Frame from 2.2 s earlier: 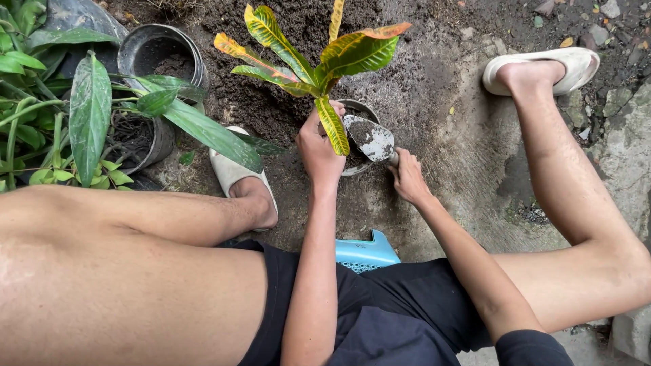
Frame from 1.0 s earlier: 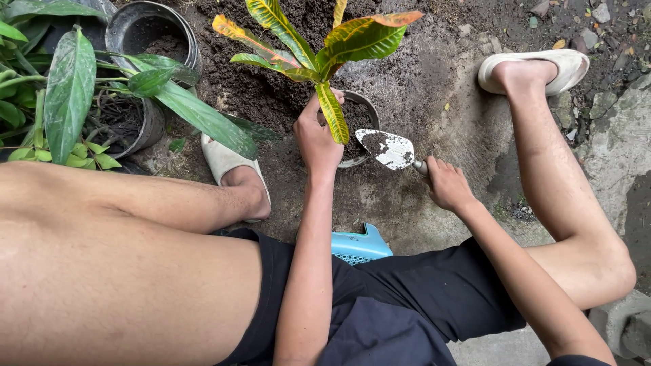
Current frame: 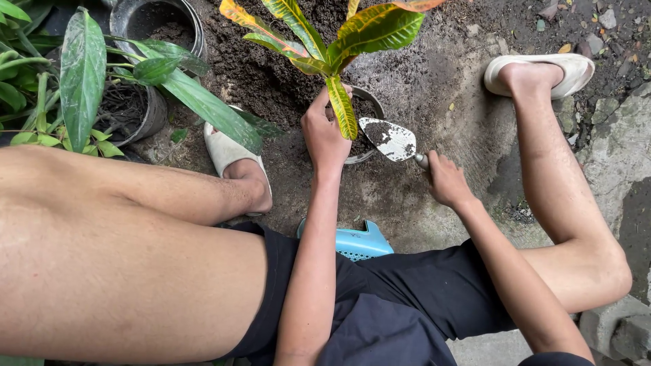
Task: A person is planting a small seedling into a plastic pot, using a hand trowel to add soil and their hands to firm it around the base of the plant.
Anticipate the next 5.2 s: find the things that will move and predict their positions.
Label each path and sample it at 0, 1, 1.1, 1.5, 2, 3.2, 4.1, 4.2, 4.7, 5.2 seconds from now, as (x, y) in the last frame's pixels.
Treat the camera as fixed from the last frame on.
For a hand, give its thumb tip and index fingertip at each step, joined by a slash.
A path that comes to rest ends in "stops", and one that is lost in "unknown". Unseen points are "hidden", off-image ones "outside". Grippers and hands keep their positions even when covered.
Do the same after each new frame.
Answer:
metal hand trowel with wooden handle: (407, 150) (416, 165) (426, 166) (428, 162) (417, 154) (417, 137) (438, 122) (447, 115) (417, 110) (399, 109)
left hand: (342, 103)/(352, 92) (339, 101)/(348, 92) (337, 100)/(346, 90) (337, 101)/(345, 92) (338, 97)/(345, 93) (339, 98)/(347, 91) (340, 105)/(348, 103) (334, 108)/(347, 104) (336, 98)/(348, 90) (336, 97)/(345, 94)
right hand: (424, 175)/(426, 162) (438, 188)/(439, 174) (450, 187)/(453, 175) (457, 185)/(457, 169) (460, 171)/(450, 146) (442, 155)/(442, 167) (472, 129)/(461, 129) (483, 122)/(473, 129) (439, 111)/(442, 111) (421, 108)/(422, 106)

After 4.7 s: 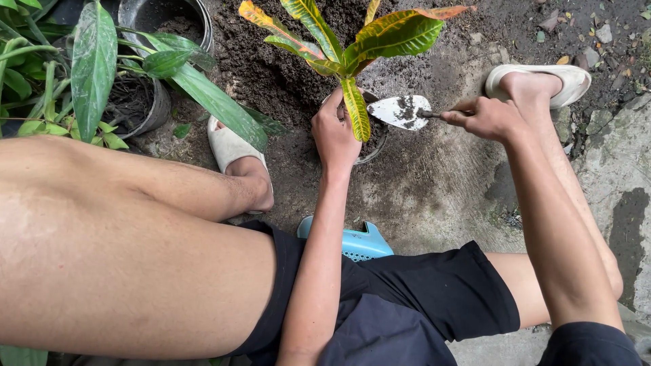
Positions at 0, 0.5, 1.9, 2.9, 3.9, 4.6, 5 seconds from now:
metal hand trowel with wooden handle: (422, 114) (405, 112) (442, 91) (411, 115) (428, 97) (419, 105) (415, 110)
right hand: (444, 116)/(447, 116) (427, 112)/(428, 110) (453, 113)/(457, 100) (426, 124)/(433, 135) (438, 111)/(444, 101) (446, 121)/(440, 110) (437, 132)/(423, 120)

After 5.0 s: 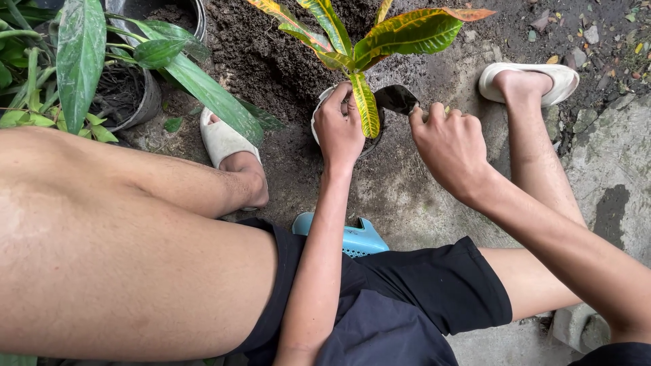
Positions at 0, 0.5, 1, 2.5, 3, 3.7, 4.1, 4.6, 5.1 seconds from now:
metal hand trowel with wooden handle: (412, 106) (412, 118) (412, 110) (388, 130) (394, 136) (388, 144) (405, 116) (402, 120) (363, 6)
croton seedling with yellow-green leaves: (354, 68) (354, 67) (353, 67) (337, 62) stops
left hand: (348, 90)/(358, 94) (348, 90)/(358, 92) (348, 90)/(358, 92) (347, 93)/(355, 83) (345, 98)/(353, 86) (347, 99)/(359, 86) (348, 91)/(357, 84) (351, 83)/(357, 82) (345, 73)/(344, 70)
right hand: (434, 128)/(420, 116) (433, 135)/(422, 125) (439, 135)/(425, 117) (415, 156)/(400, 141) (427, 159)/(407, 151) (421, 170)/(401, 165) (436, 153)/(415, 141) (433, 156)/(417, 142) (373, 22)/(377, 27)

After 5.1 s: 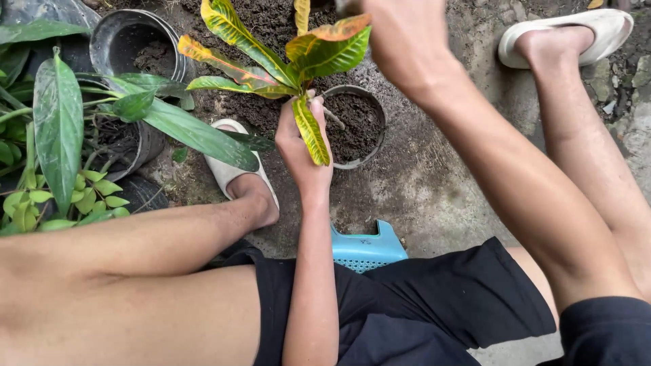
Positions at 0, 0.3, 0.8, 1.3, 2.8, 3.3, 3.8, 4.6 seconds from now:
metal hand trowel with wooden handle: (342, 5) (298, 10) (310, 19) (317, 22) stops
left hand: (315, 100)/(316, 94) (318, 96)/(321, 93) (319, 104)/(315, 99) (332, 152)/(317, 126) (369, 151)/(339, 126) (367, 150)/(336, 116) (352, 153)/(334, 119) (348, 157)/(331, 117)
right hand: (345, 30)/(352, 35) (313, 12)/(323, 17) (327, 40)/outside (368, 160)/(363, 122) (348, 133)/(325, 110) (363, 143)/(334, 119) (349, 155)/(336, 116) (352, 154)/(338, 112)

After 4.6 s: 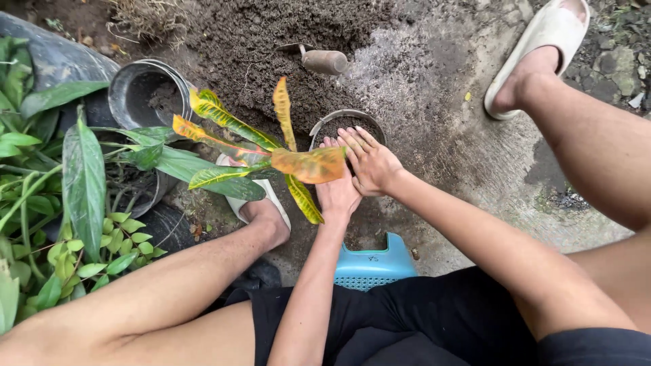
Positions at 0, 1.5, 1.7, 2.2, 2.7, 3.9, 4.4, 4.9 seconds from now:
left hand: (352, 178)/(334, 141) (349, 167)/(338, 138) (351, 173)/(339, 138) (357, 190)/(323, 154) (348, 191)/(338, 163) (369, 182)/(327, 150) (368, 187)/(332, 152) (368, 183)/(333, 151)
right hand: (354, 177)/(338, 139) (340, 169)/(335, 131) (343, 171)/(338, 130) (351, 174)/(347, 138) (348, 186)/(347, 151) (368, 170)/(357, 132) (369, 168)/(353, 136) (355, 162)/(336, 142)

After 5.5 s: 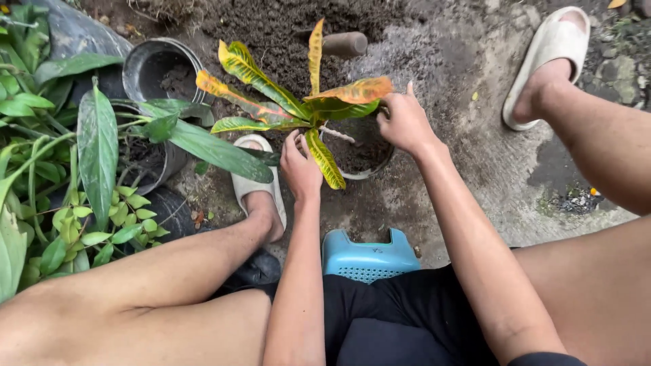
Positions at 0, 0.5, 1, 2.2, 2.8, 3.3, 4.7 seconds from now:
left hand: (305, 140)/(298, 131) (370, 170)/(317, 149) (369, 164)/(321, 131) (334, 147)/(330, 135) (333, 144)/(327, 130) (335, 146)/(327, 131) (359, 155)/(319, 128)
right hand: (376, 116)/(376, 115) (377, 157)/(384, 81) (375, 156)/(379, 90) (342, 161)/(379, 102) (340, 155)/(379, 98) (353, 173)/(383, 101) (356, 146)/(382, 70)

